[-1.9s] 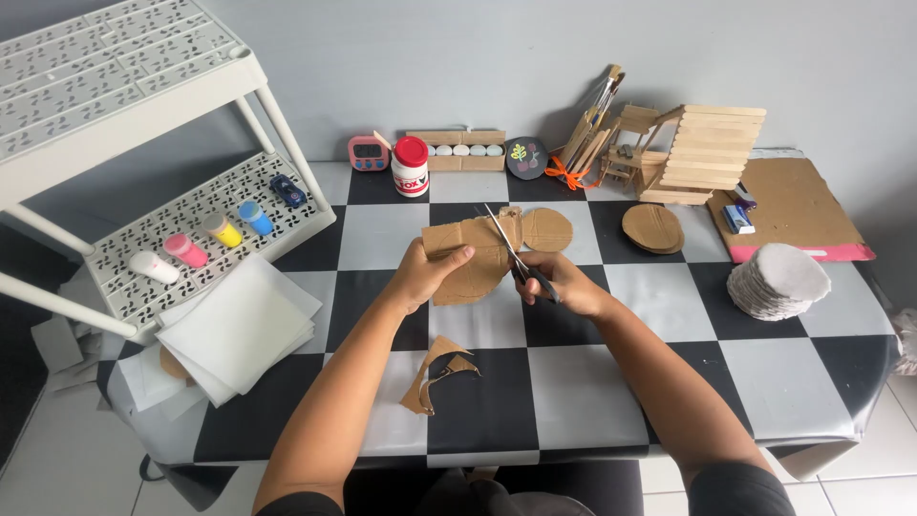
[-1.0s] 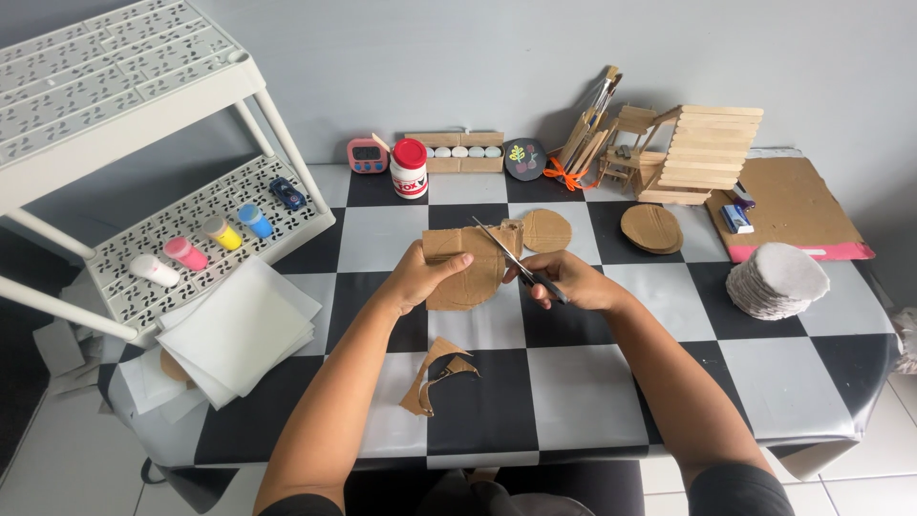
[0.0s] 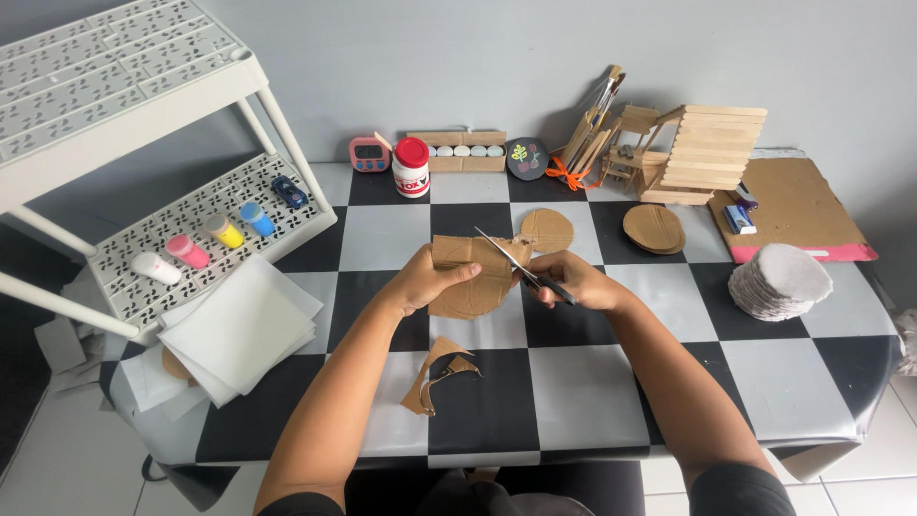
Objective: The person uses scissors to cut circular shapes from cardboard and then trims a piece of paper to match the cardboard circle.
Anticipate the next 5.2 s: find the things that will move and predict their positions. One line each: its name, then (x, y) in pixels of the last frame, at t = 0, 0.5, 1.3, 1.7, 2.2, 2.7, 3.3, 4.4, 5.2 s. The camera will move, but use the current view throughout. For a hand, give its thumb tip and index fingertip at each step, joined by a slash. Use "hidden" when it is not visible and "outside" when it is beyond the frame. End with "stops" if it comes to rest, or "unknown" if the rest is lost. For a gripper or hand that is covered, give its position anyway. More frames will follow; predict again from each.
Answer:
black-handled scissors: (526, 272) (528, 277) (512, 252) (500, 262) (510, 260) stops
brown cardboard piece, rounded: (471, 275) (470, 278) (460, 228) (447, 228) (458, 234) (457, 232) (458, 233) (457, 237) (461, 246)
left hand: (489, 269)/(482, 263) (484, 278)/(479, 271) (473, 259)/(481, 234) (469, 233)/(460, 240) (487, 249)/(477, 250) (485, 249)/(476, 249) (486, 253)/(481, 251) (481, 258)/(480, 261) (488, 263)/(487, 267)
right hand: (537, 296)/(518, 292) (541, 306)/(518, 292) (515, 279)/(498, 264) (511, 275)/(482, 268) (510, 273)/(489, 286) (508, 284)/(499, 279) (513, 286)/(496, 276) (515, 288)/(498, 276) (523, 288)/(502, 281)

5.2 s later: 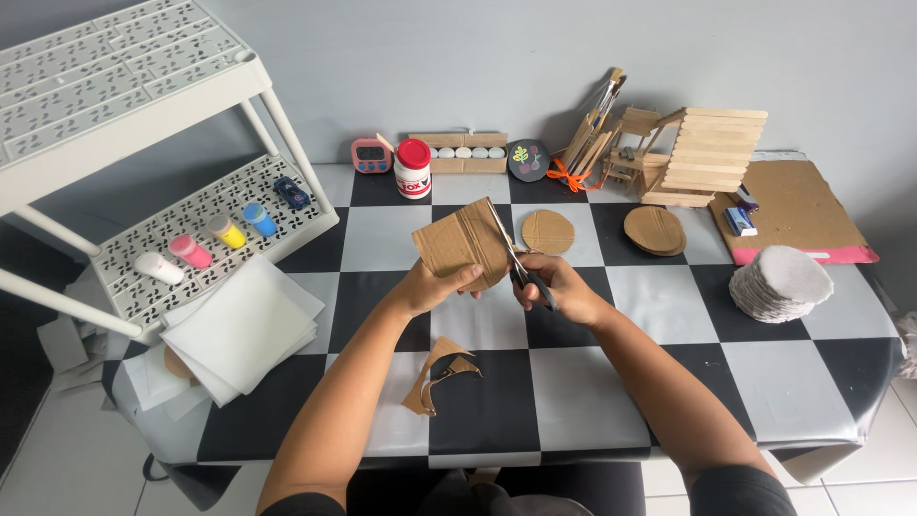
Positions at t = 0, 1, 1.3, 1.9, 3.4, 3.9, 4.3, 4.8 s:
left hand: (490, 264)/(489, 267) (489, 279)/(490, 269) (489, 280)/(488, 268) (488, 286)/(489, 273) (494, 243)/(472, 244) (498, 247)/(472, 240) (504, 254)/(483, 242) (491, 253)/(475, 242)
right hand: (524, 288)/(504, 282) (524, 292)/(509, 291) (520, 295)/(508, 290) (522, 298)/(507, 291) (506, 290)/(495, 279) (505, 289)/(497, 277) (515, 287)/(502, 280) (504, 292)/(498, 281)

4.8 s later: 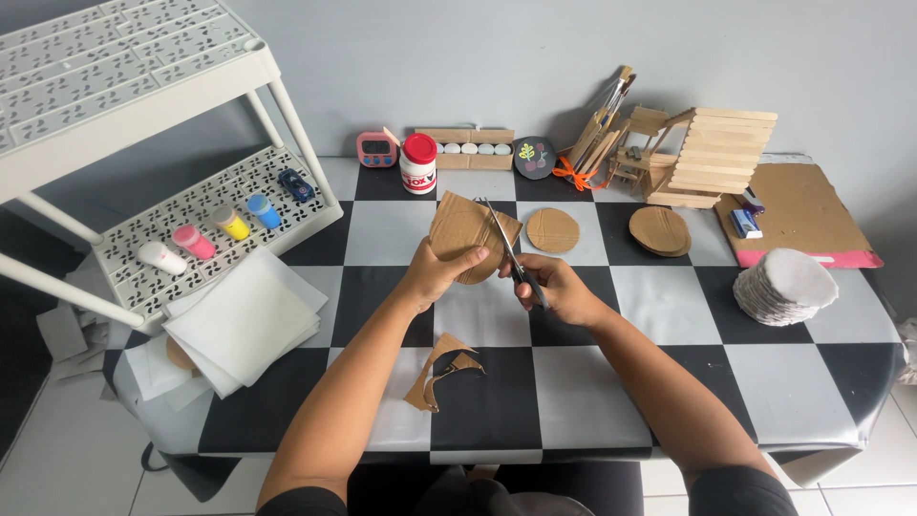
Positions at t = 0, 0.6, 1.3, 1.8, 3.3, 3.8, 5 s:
left hand: (498, 249)/(481, 238) (498, 259)/(480, 242) (503, 272)/(491, 247) (492, 270)/(484, 246) (486, 230)/(473, 236) (498, 233)/(477, 250) (492, 251)/(476, 257)

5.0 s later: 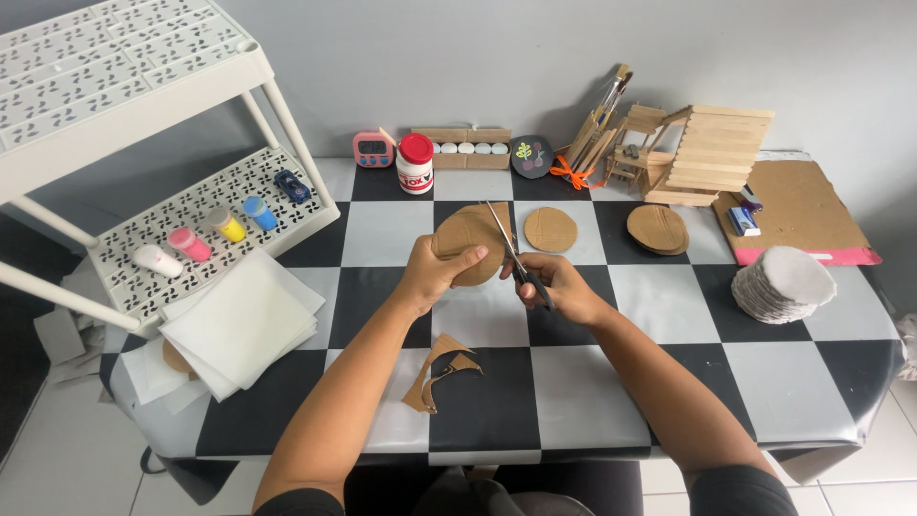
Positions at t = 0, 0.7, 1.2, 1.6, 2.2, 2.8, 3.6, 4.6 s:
brown cardboard piece, rounded: (470, 244) (471, 246) (473, 249) (473, 253) (474, 261) (474, 268) (474, 276) (472, 241)
left hand: (489, 251)/(473, 257) (489, 254)/(475, 259) (494, 257)/(481, 255) (490, 262)/(482, 252) (492, 273)/(487, 255) (492, 284)/(487, 260) (492, 293)/(487, 267) (470, 240)/(472, 231)
right hand: (514, 290)/(502, 279) (511, 293)/(503, 277) (512, 293)/(505, 277) (515, 291)/(506, 281) (520, 294)/(509, 286) (522, 299)/(515, 292) (514, 309)/(513, 295) (508, 286)/(509, 252)

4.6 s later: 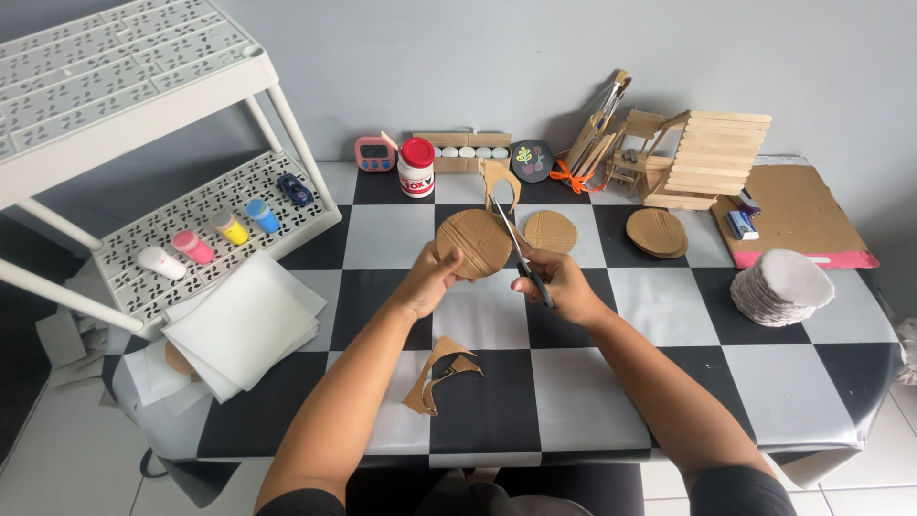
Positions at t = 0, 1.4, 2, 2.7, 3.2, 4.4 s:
black-handled scissors: (521, 259) (522, 267) (525, 270) (520, 269) (524, 270) (488, 290)
brown cardboard piece, rounded: (473, 244) (466, 254) (465, 254) (472, 263) (471, 264) (486, 221)
left hand: (472, 242)/(473, 234) (492, 260)/(480, 254) (487, 265)/(477, 256) (495, 277)/(486, 259) (496, 277)/(488, 259) (476, 241)/(453, 204)
right hand: (509, 288)/(510, 255) (511, 302)/(510, 276) (518, 304)/(516, 275) (513, 306)/(513, 280) (515, 305)/(521, 283) (523, 262)/(523, 252)

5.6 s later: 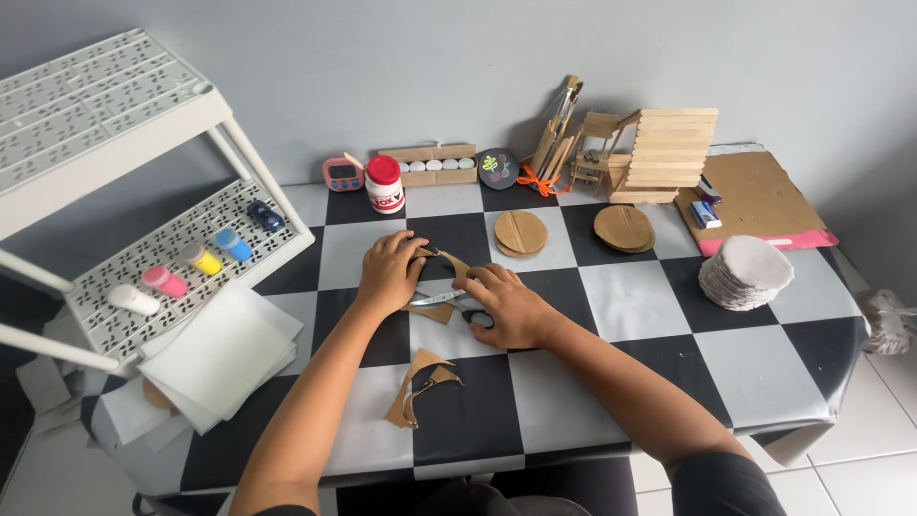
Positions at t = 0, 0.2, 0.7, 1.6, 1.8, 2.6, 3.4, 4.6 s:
black-handled scissors: (456, 300) (458, 280) (431, 258) stops
curved cardboard scrap: (417, 384) (417, 384) (417, 384) (470, 384) (527, 371) hidden hidden hidden
arc-shaped cardboard offcut: (441, 284) (396, 320) (347, 353) (334, 341) (395, 365) hidden hidden hidden
white paper sheet: (222, 351) (222, 351) (222, 351) (222, 351) (222, 351) (222, 351) (219, 352) (222, 308)
left hand: (422, 257)/(426, 244) (384, 268)/(387, 255) (378, 308)/(368, 277) (459, 337)/(434, 298) (493, 326)/(489, 289) (332, 338)/(343, 314) (179, 382)/(129, 356) (157, 326)/(157, 321)
right hand: (473, 327)/(460, 288) (480, 310)/(465, 267) (412, 306)/(413, 273) (444, 356)/(451, 302) (500, 336)/(506, 304) (397, 350)/(389, 326) (283, 334)/(287, 321) (286, 312)/(297, 325)

